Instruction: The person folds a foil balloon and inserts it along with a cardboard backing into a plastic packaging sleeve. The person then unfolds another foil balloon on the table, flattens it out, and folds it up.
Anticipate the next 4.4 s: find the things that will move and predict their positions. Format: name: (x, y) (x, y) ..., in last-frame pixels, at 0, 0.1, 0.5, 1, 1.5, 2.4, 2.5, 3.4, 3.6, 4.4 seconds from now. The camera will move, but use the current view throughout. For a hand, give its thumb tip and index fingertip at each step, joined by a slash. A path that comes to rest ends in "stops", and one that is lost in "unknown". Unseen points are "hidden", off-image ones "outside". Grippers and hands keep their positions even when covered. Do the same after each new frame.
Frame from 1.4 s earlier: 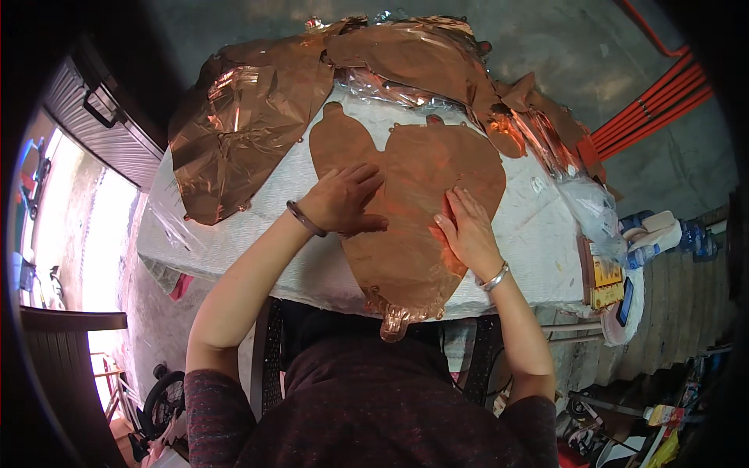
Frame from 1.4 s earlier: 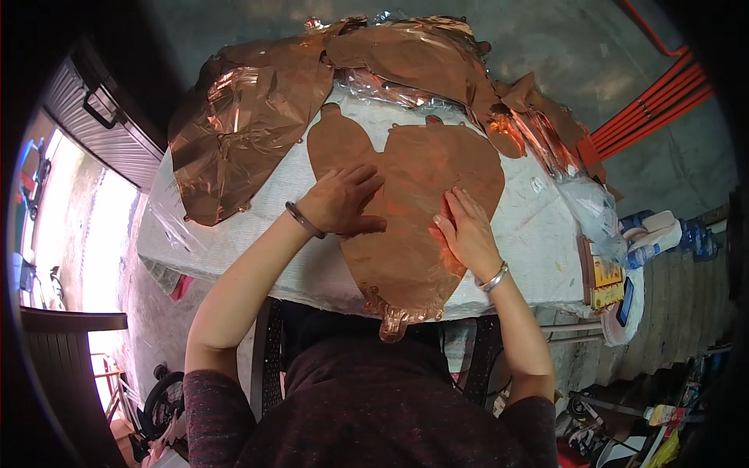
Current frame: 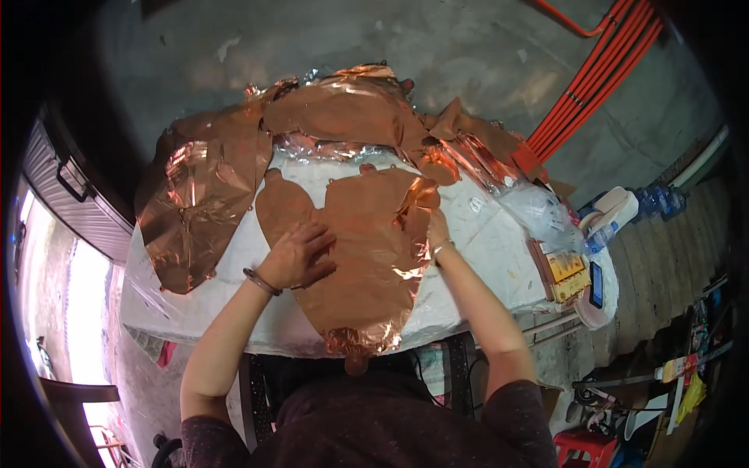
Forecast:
copper foil balloon: (355, 257) (340, 261) (344, 260) (343, 260) (340, 261) stops
right hand: (397, 219)/(393, 204) (388, 196)/(387, 186) (356, 192)/(370, 173) (353, 193)/(363, 178) (354, 195)/(364, 176) (391, 254)/(394, 227) (384, 254)/(381, 225) (361, 268)/(369, 242) (374, 233)/(377, 210) (387, 260)/(397, 236)

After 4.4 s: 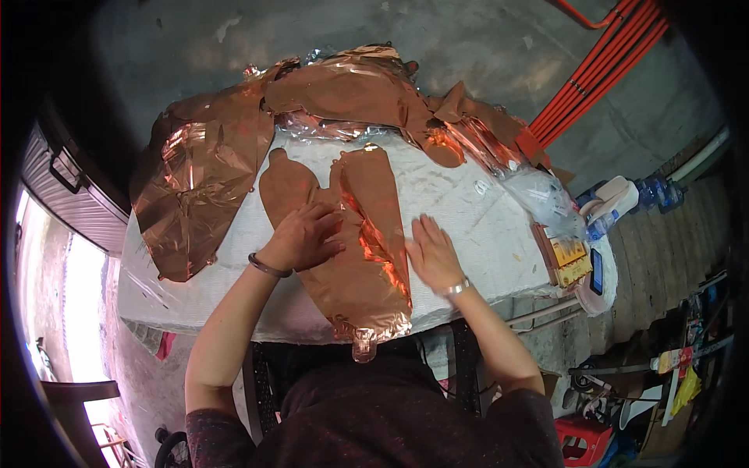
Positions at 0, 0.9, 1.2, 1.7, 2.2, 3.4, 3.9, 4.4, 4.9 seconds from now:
left hand: (339, 247)/(341, 216) (337, 248)/(339, 217) (338, 246)/(338, 217) (337, 249)/(338, 217) (283, 292)/(286, 272) (357, 220)/(350, 193) (358, 225)/(350, 194) (362, 233)/(352, 199) (367, 234)/(357, 200)

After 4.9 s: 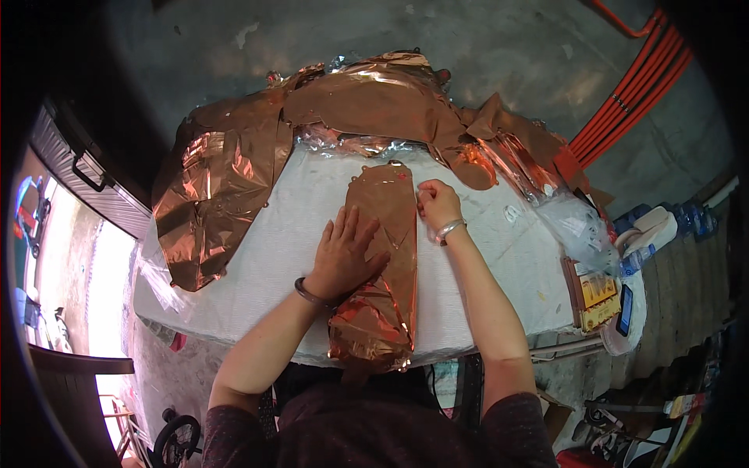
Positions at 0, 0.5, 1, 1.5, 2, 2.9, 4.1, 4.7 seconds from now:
copper foil balloon: (378, 257) (376, 259) (375, 263) (373, 269) (371, 273) (372, 266) (373, 260) (378, 263)
left hand: (384, 257)/(375, 221) (383, 256)/(373, 221) (381, 261)/(372, 224) (346, 319)/(329, 307) (335, 346)/(323, 343) (369, 283)/(376, 245) (399, 315)/(429, 269) (390, 410)/(427, 359)
right hand: (421, 191)/(419, 188) (407, 184)/(405, 174) (366, 203)/(369, 175) (364, 201)/(369, 172) (362, 199)/(367, 171) (360, 202)/(356, 175) (349, 220)/(345, 188) (349, 218)/(346, 186)

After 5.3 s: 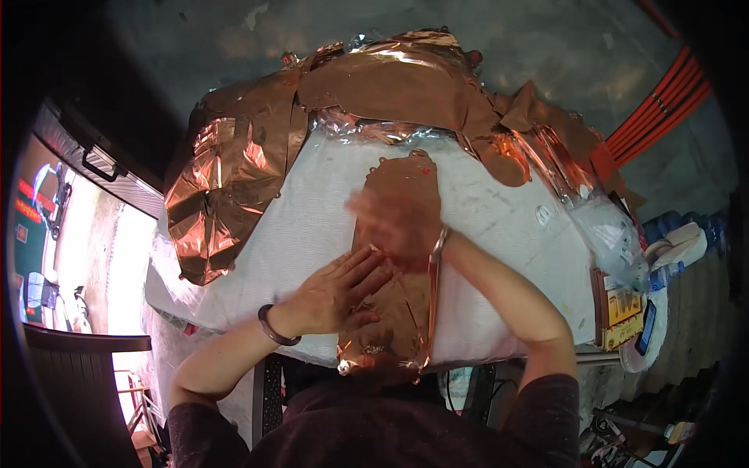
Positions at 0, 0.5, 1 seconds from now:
right hand: (365, 239)/(351, 203) (365, 257)/(351, 217) (399, 212)/(393, 174)

